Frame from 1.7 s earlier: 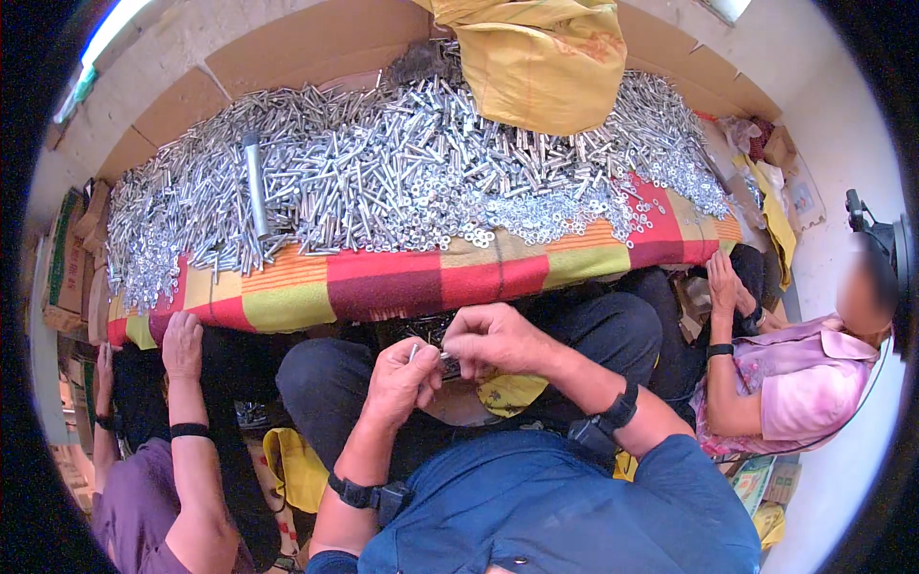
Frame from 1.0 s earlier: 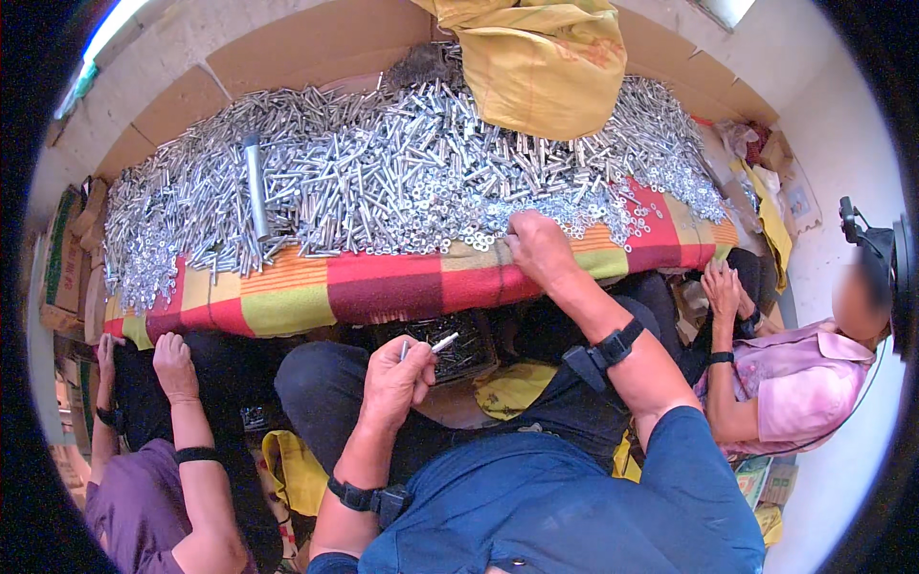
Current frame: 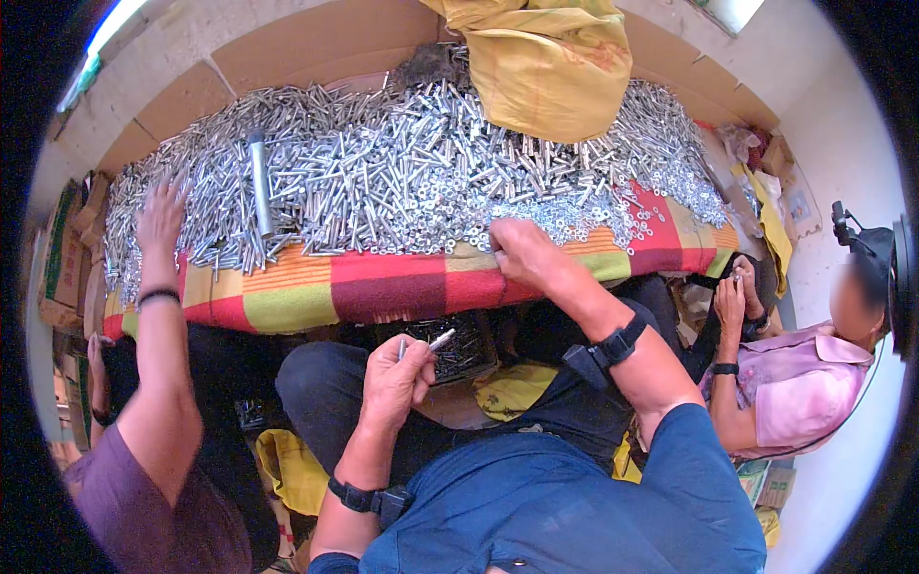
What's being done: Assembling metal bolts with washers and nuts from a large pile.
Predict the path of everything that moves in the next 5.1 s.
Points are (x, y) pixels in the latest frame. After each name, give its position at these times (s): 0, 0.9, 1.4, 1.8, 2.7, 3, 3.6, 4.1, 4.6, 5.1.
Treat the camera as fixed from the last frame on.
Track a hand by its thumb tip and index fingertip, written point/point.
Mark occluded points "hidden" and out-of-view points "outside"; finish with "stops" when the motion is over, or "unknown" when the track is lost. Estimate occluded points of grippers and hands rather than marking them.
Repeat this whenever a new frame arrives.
steel expansion bolt with sleeve: (441, 340) (433, 336) (431, 339) (422, 339) (424, 335) (425, 335) (425, 334) (425, 335) (432, 343) (438, 348)
right hand: (501, 247)/(500, 242) (450, 323)/(446, 320) (447, 321)/(442, 323) (437, 322)/(432, 319) (466, 255)/(471, 246) (476, 259)/(479, 247) (497, 260)/(499, 255) (468, 291)/(467, 288) (448, 338)/(441, 332) (448, 337)/(456, 342)

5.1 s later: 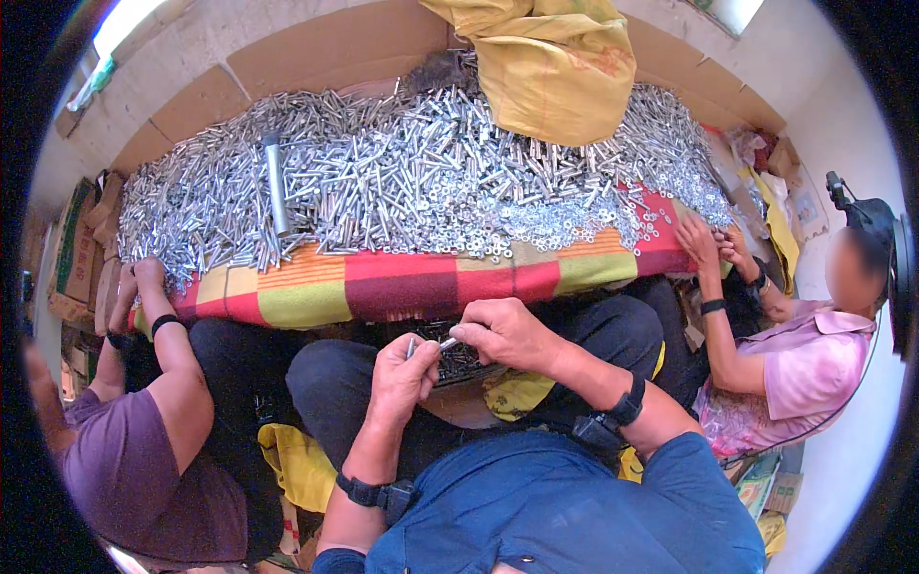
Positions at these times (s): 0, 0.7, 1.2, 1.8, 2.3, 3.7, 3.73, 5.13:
handful of bare steel bolts: (411, 349) (410, 348) (410, 349) (425, 374) (428, 355) (431, 363) (431, 363) hidden
steel expansion bolt sleeve: hidden hidden hidden hidden (540, 226) (440, 341) (440, 342) (456, 386)
left hand: (433, 341)/(431, 360) (432, 343)/(431, 359) (431, 342)/(433, 359) (430, 336)/(444, 353) (441, 342)/(451, 356) (459, 353)/(457, 361) (460, 354)/(458, 361) (482, 397)/(477, 382)
right hand: (458, 334)/(466, 339) (462, 348)/(462, 332) (486, 299)/(493, 297) (588, 204)/(596, 190) (547, 223)/(537, 215) (449, 325)/(448, 318) (449, 326)/(448, 319) (464, 377)/(465, 375)

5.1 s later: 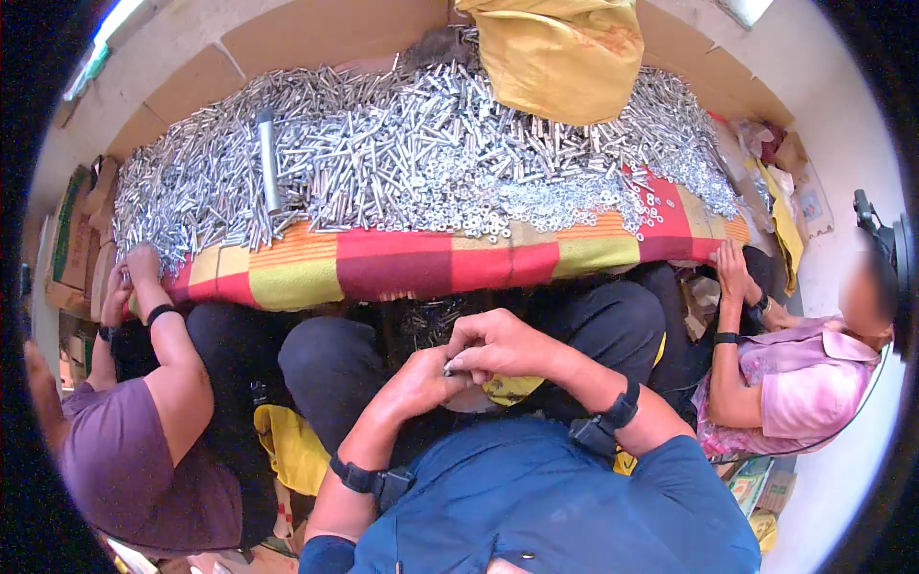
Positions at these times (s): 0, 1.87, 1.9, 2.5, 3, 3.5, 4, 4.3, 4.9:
steel expansion bolt sleeve: (449, 369) (458, 340) (457, 339) (457, 329) (455, 330) (457, 328) (446, 317) stops
left hand: (476, 381)/(471, 365) (450, 337)/(451, 360) (449, 336)/(450, 359) (438, 329)/(445, 352) (438, 331)/(445, 353) (438, 329)/(444, 354) (428, 320)/(439, 344) stops
right hand: (457, 360)/(459, 358) (473, 330)/(471, 335) (472, 329)/(471, 334) (532, 221)/(537, 219) (513, 217)/(512, 215) (516, 225)/(516, 222) (483, 267)/(483, 270) (461, 296)/(457, 300) (459, 303)/(457, 306)

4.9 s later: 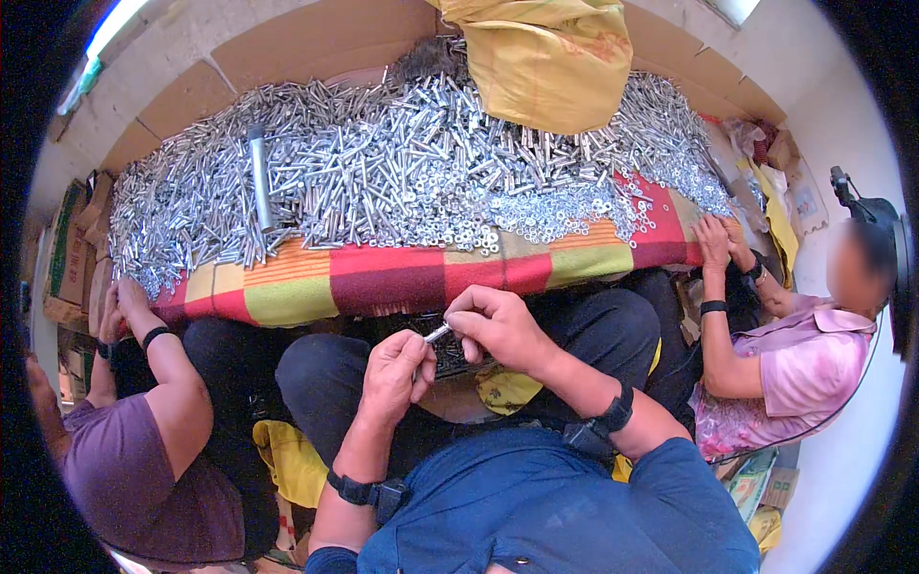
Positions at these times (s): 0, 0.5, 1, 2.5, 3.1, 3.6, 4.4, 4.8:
steel expansion bolt sleeve: hidden hidden hidden hidden hidden hidden (477, 239) (426, 336)
left hand: (419, 334)/(430, 359) (417, 331)/(426, 356) (415, 333)/(426, 357) (421, 336)/(428, 359) (423, 339)/(430, 360) (426, 337)/(433, 359) (396, 322)/(426, 329) (392, 319)/(427, 325)
right hand: (452, 318)/(451, 321) (491, 252)/(504, 251) (490, 265)/(492, 265) (454, 329)/(454, 325) (458, 364)/(463, 343) (501, 236)/(507, 234) (479, 245)/(471, 232) (434, 322)/(430, 316)

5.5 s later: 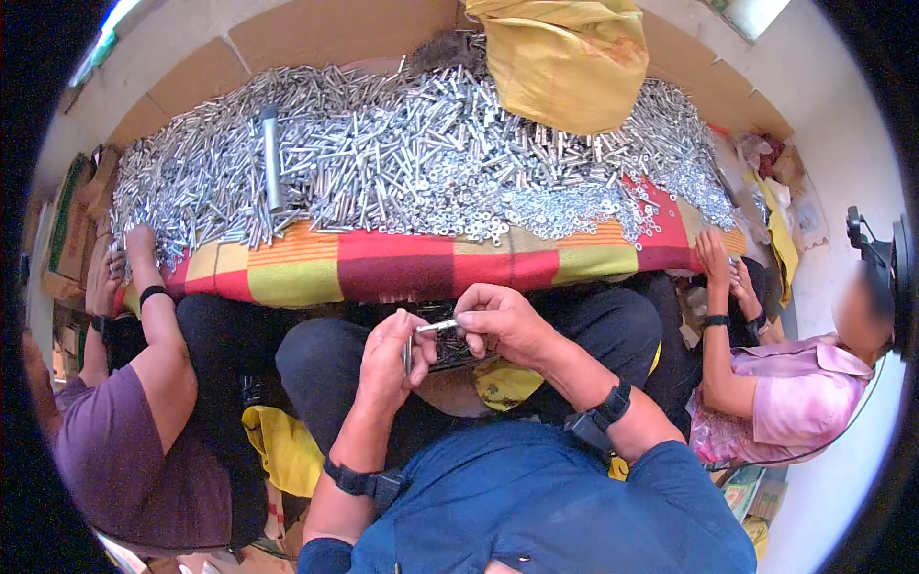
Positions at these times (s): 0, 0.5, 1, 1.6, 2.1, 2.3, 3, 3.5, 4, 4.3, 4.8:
left hand: (402, 311)/(429, 330) (429, 322)/(438, 349) (425, 323)/(436, 349) stops
right hand: (457, 327)/(456, 326) (492, 259)/(495, 252) (520, 244)/(522, 239) (518, 241)/(518, 239) (512, 243)/(511, 236) (512, 244)/(512, 237) (460, 312)/(459, 309) (462, 314)/(457, 314) (493, 247)/(507, 247) (489, 239)/(499, 238) (464, 316)/(458, 310)

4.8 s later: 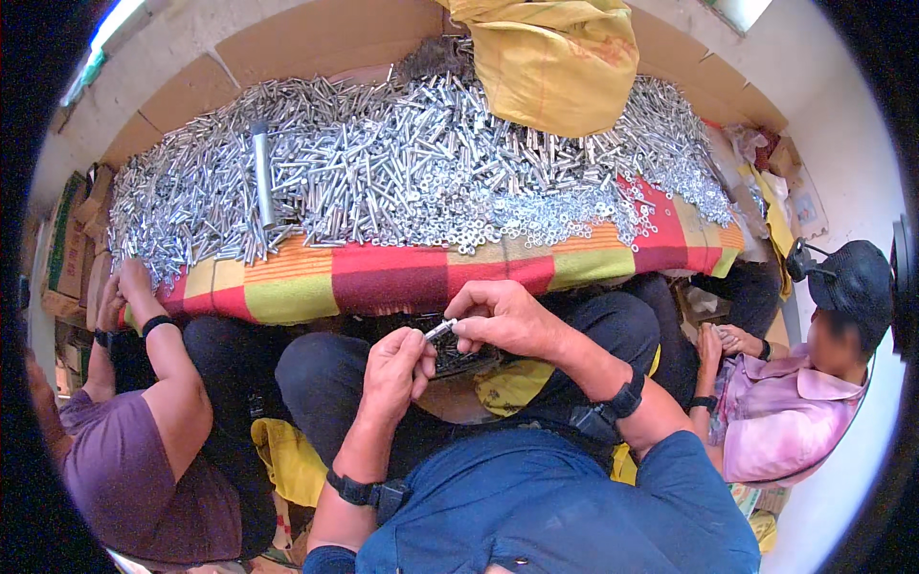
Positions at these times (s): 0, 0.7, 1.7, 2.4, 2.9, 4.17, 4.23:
handful of bare steel bolts: hidden hidden hidden (417, 382) (424, 378) (440, 378) (438, 378)
steel expansion bolt sleeve: (438, 330) (441, 337) (442, 338) (439, 335) (447, 353) hidden hidden
left hand: (415, 331)/(429, 354) (425, 339)/(432, 357) (426, 339)/(427, 353) (412, 336)/(430, 346) (394, 336)/(434, 341) (442, 349)/(452, 351) (440, 346)/(452, 351)
right hand: (459, 327)/(453, 321) (454, 324)/(462, 337) (449, 330)/(454, 328) (458, 322)/(457, 326) (463, 385)/(449, 349) (466, 359)/(456, 321) (467, 342)/(456, 315)

